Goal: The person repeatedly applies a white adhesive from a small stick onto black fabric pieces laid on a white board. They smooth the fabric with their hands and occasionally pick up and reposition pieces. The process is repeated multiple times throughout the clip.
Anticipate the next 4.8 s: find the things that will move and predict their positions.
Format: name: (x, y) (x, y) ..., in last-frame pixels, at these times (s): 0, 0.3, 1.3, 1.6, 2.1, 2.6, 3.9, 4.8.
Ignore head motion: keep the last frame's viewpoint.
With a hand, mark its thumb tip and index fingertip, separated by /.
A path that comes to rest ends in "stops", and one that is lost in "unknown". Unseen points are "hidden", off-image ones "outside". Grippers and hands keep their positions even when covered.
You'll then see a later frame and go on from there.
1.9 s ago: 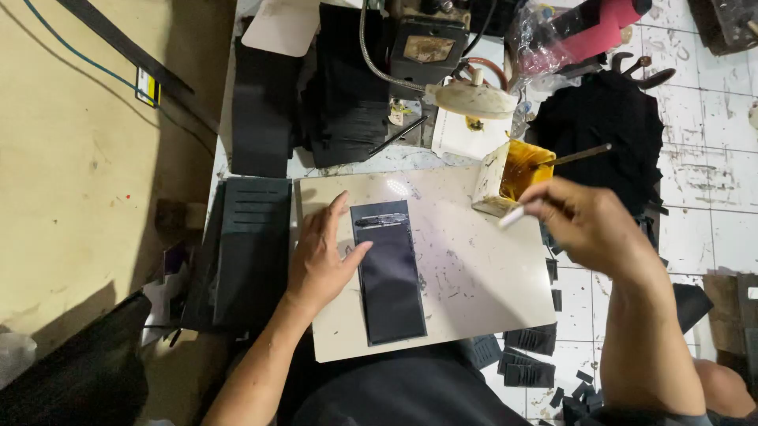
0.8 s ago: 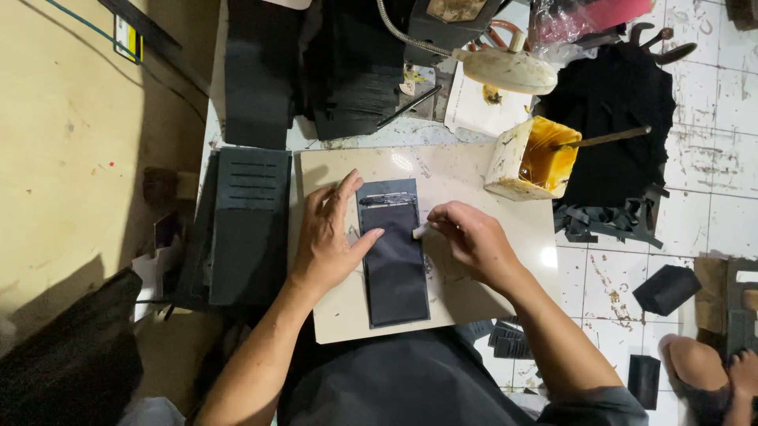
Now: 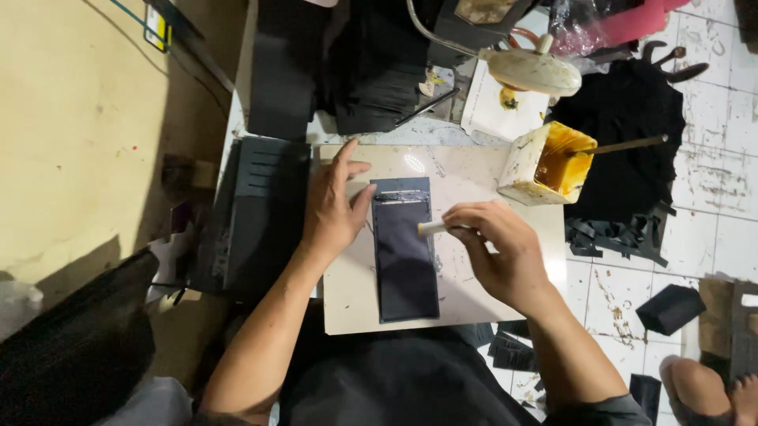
small white glue stick: (432, 227) (385, 198) (400, 267) (475, 159) (469, 154) stops
left hand: (374, 186)/(358, 141) (375, 189)/(357, 142) (372, 182)/(359, 140) (368, 204)/(359, 164) (399, 316)/(409, 287) (393, 237)/(395, 243) (385, 213)/(370, 224) (423, 256)/(413, 216)
right hand: (447, 224)/(442, 223) (393, 203)/(389, 201) (417, 263)/(407, 261) (486, 190)/(478, 167) (462, 201)/(463, 169) (433, 238)/(456, 186) (421, 203)/(454, 158) (423, 205)/(451, 160)

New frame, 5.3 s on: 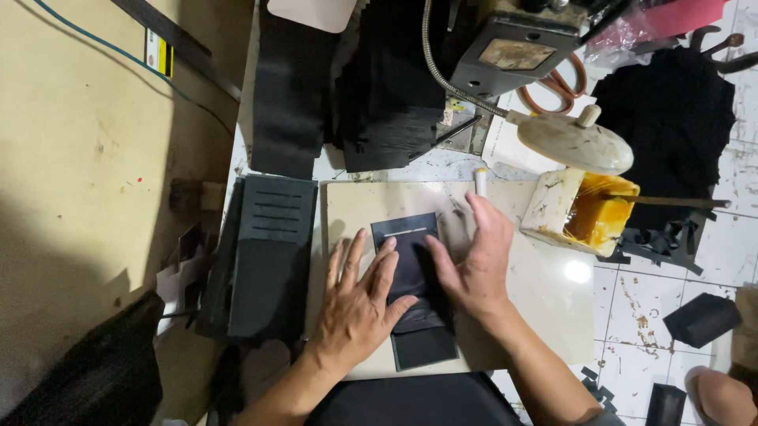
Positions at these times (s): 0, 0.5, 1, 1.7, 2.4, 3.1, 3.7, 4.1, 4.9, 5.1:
small white glue stick: (481, 185) (481, 185) (481, 185) (481, 185) (481, 185) (481, 185) (481, 185) (478, 181) (627, 210) (598, 187)
dark wallet panel with black lining: (415, 291) (412, 301) (414, 290) (410, 290) (420, 296) (376, 297) (374, 286) (373, 291) (380, 287) (381, 288)
left hand: (414, 300)/(393, 248) (392, 288)/(375, 245) (365, 251)/(373, 220) outside/(479, 355) (377, 268)/(359, 232) (405, 265)/(424, 245) (436, 351)/(435, 324) (411, 307)/(410, 281) (402, 288)/(393, 256) (403, 285)/(397, 259)
right hand: (430, 238)/(470, 193) (434, 229)/(473, 180) (382, 271)/(393, 220) (428, 219)/(424, 177) (412, 266)/(418, 205) (463, 267)/(510, 202) (431, 283)/(419, 195) (454, 198)/(478, 163) (636, 223)/(643, 203) (618, 201)/(624, 178)

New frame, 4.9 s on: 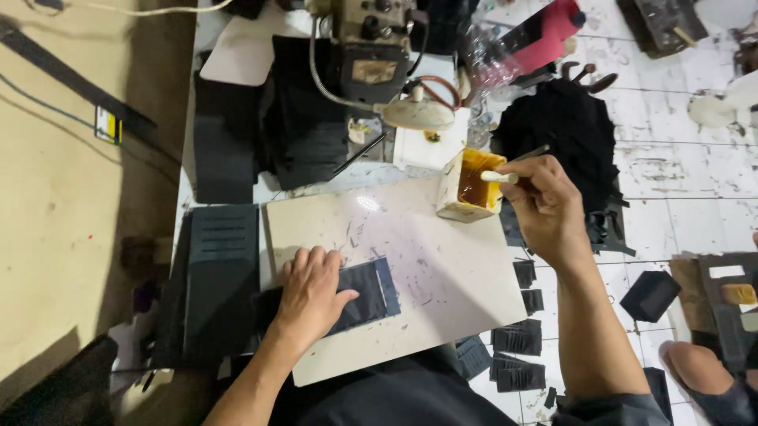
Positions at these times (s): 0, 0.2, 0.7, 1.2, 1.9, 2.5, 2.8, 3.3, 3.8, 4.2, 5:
small white glue stick: (499, 178) (480, 169) (475, 167) (484, 186) (368, 241) (377, 284) (363, 245) (373, 276) (367, 246) (378, 270) (376, 290)
dark wallet panel with black lining: (332, 301) (332, 299) (333, 287) (333, 285) (320, 286) stops
left hand: (353, 297)/(338, 268) (351, 293)/(340, 268) (340, 268)/(337, 248) (353, 268)/(339, 243) (350, 279)/(336, 250) (352, 279)/(336, 249) (350, 279)/(336, 250) (352, 279)/(336, 251) (351, 279)/(336, 249) (351, 277)/(336, 251) (350, 276)/(333, 243)
right hand: (503, 184)/(500, 166) (492, 173)/(490, 155) (482, 169)/(478, 153) (496, 180)/(489, 167) (373, 236)/(363, 229) (386, 277)/(371, 272) (368, 241)/(355, 236) (383, 268)/(367, 266) (370, 243)/(361, 238) (383, 265)/(372, 260) (381, 282)/(370, 282)

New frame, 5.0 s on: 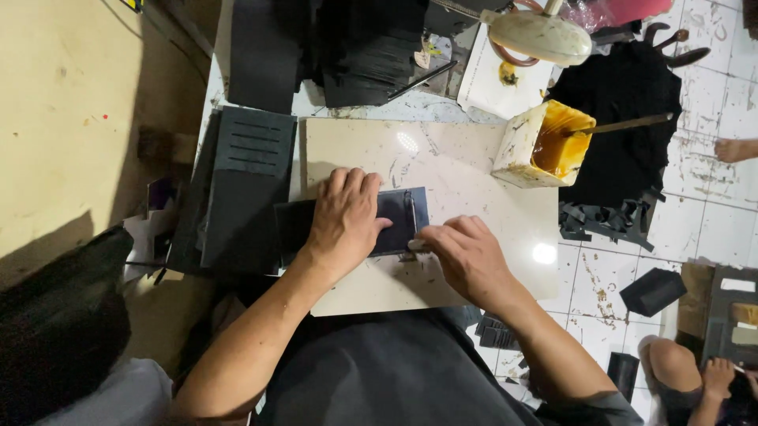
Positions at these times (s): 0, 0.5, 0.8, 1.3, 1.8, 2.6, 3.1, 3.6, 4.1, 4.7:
small white glue stick: (417, 245) (418, 239) (523, 199) (565, 146) (545, 220) (439, 171) (437, 199) (469, 220) (383, 186) (378, 228)
dark wallet panel with black lining: (352, 227) (352, 227) (354, 227) (400, 235) stops
left hand: (386, 223)/(376, 184) (386, 222)/(375, 190) (382, 225)/(370, 201) (390, 213)/(372, 168) (375, 202)/(359, 146) (390, 215)/(367, 144) (391, 212)/(366, 141) (387, 202)/(364, 137) (372, 171)/(345, 118) (372, 170)/(346, 115)
right hand: (427, 238)/(416, 236) (426, 239)/(416, 235) (543, 201)/(534, 190) (573, 152)/(571, 130) (559, 219)/(548, 198) (452, 169)/(446, 155) (448, 198)/(442, 186) (483, 220)/(472, 204) (396, 186)/(389, 177) (388, 226)/(379, 217)

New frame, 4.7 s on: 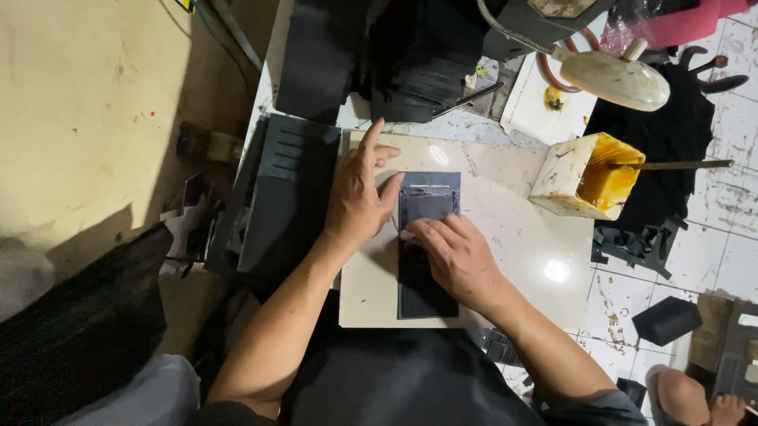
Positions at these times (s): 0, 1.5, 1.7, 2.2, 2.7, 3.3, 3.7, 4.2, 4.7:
small white glue stick: (407, 235) (506, 169) stops
black rectangular fabric piece: hidden hidden hidden hidden hidden hidden (317, 58) (340, 72) (362, 110)
left hand: (401, 177)/(383, 122) (322, 212)/(312, 184) (324, 139)/(320, 106) (331, 53)/(325, 43) (329, 39)/(324, 22) (322, 35)/(321, 27) (297, 18)/(304, 21) (313, 65)/(331, 44) (295, 82)/(303, 54)
right hand: (416, 234)/(407, 224) (488, 214)/(499, 197) (469, 226)/(476, 209) (464, 226)/(470, 208) (466, 229)/(471, 209) (467, 225)/(470, 207) (462, 218)/(463, 196) (344, 71)/(352, 94) (394, 102)/(385, 115)

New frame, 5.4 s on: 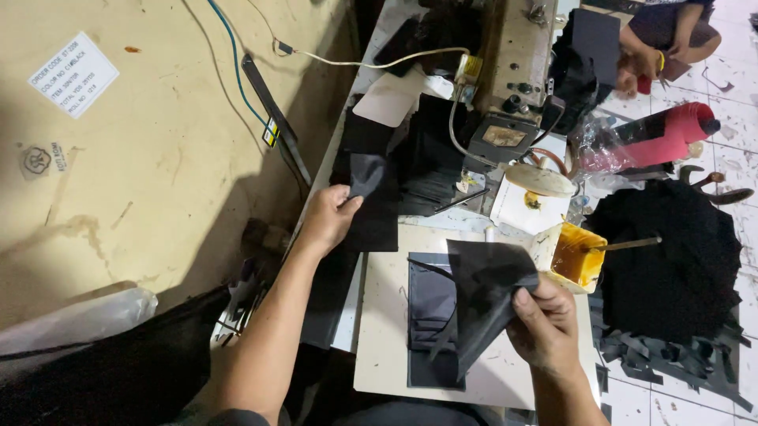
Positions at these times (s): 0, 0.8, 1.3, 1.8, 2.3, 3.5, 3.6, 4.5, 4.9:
black rectangular fabric piece: (488, 290) (431, 322) (436, 329) (453, 342) (466, 344) (440, 335) (442, 335) (446, 329) (451, 335)
black rectangular fabric piece: hidden (421, 264) (402, 258) (388, 232) (372, 218) (378, 206) stops
left hand: (357, 204)/(356, 205) (413, 280)/(417, 288) (393, 244)/(367, 270) (377, 201)/(366, 196) (372, 182)/(366, 178) (433, 300)/(430, 300) (419, 290)/(423, 299) (441, 337)/(443, 316) (428, 327)/(426, 333)
right hand: (519, 295)/(505, 297) (439, 337)/(455, 352) (445, 367)/(442, 372) (465, 372)/(470, 385) (477, 369)/(471, 379) (460, 313)/(475, 281) (469, 309)/(488, 279) (466, 317)/(496, 277) (478, 330)/(509, 281)

